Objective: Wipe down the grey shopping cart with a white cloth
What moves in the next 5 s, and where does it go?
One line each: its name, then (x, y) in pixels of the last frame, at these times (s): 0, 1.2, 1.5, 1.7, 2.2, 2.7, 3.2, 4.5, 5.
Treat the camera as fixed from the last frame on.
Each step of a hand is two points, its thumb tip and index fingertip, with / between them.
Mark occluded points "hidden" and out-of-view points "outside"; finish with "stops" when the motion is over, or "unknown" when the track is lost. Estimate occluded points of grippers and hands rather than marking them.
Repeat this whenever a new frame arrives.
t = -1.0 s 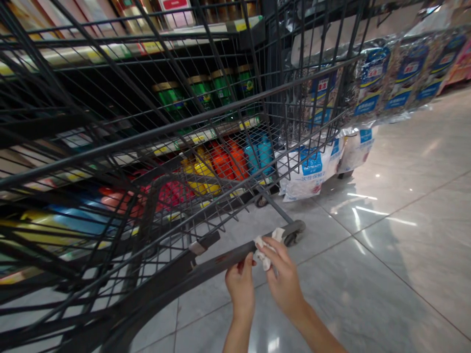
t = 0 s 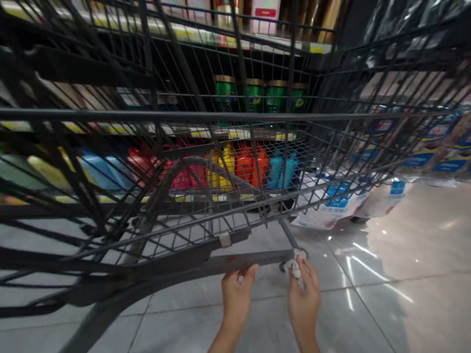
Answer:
white cloth: (296, 265) (267, 266) (274, 260) (279, 257) (252, 274) (203, 295) (156, 241) (37, 308) (150, 261)
grey shopping cart: (206, 172) (181, 184) (183, 185) (185, 186) (164, 175) (135, 143) (135, 143) (111, 123) (112, 127)
left hand: (255, 263)/(253, 275) (215, 273)/(222, 280) (215, 272)/(221, 283) (215, 275)/(221, 284) (207, 282)/(216, 289) (166, 337)/(180, 320) (44, 328)/(45, 272) outside/(60, 264) outside/(53, 253)
right hand: (291, 269)/(293, 255) (263, 275)/(266, 263) (270, 270)/(277, 254) (274, 267)/(283, 248) (246, 279)/(249, 268) (203, 308)/(189, 301) (174, 272)/(103, 247) (60, 321)/(3, 297) (146, 260)/(148, 240)

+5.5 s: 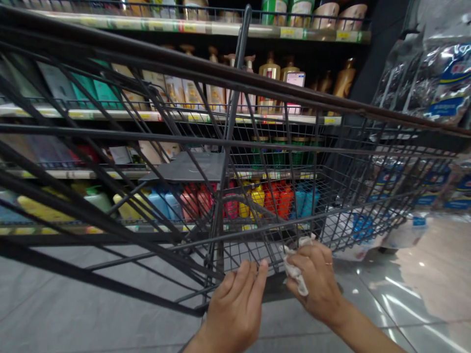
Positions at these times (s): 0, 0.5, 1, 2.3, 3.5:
white cloth: (296, 265) (333, 249) (322, 221) (295, 257) (348, 241)
left hand: (257, 293)/(267, 263) (258, 294)/(267, 264) (260, 297)/(266, 266) (257, 297)/(267, 266) (247, 302)/(260, 270)
right hand: (293, 268)/(286, 262) (333, 245)/(329, 241) (312, 231)/(309, 224) (311, 276)/(293, 266) (340, 250)/(340, 232)

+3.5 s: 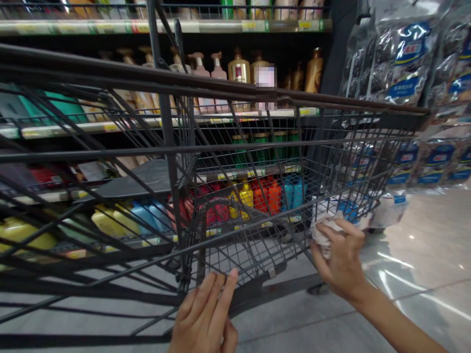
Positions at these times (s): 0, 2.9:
white cloth: (325, 231) (379, 228)
grey shopping cart: (213, 196) (243, 198)
left hand: (227, 311)/(234, 277) (275, 293)/(301, 261)
right hand: (319, 242)/(315, 224) (375, 231)/(368, 216)

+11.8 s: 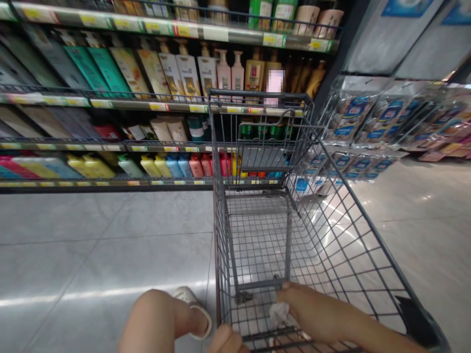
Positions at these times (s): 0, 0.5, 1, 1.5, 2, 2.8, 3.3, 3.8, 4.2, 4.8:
white cloth: hidden (275, 243) (277, 209) (269, 213) (274, 205) (259, 200) (232, 195) (261, 199) (285, 198) (267, 199)

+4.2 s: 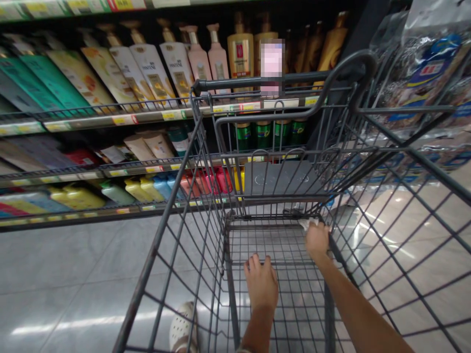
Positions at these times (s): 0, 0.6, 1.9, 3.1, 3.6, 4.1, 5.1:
white cloth: (307, 225) (281, 228) (255, 234) (262, 229) (243, 234) (286, 231) (312, 232)
left hand: (267, 266)/(269, 258) (267, 266)/(268, 258) (266, 265)/(267, 256) (250, 257)/(243, 244) (250, 257)/(243, 243) (252, 256)/(244, 242) (252, 254)/(244, 240)
right hand: (303, 229)/(305, 226) (284, 232)/(278, 217) (259, 240)/(251, 234) (257, 234)/(257, 229) (238, 241)/(238, 233) (281, 238)/(283, 233) (302, 238)/(304, 232)

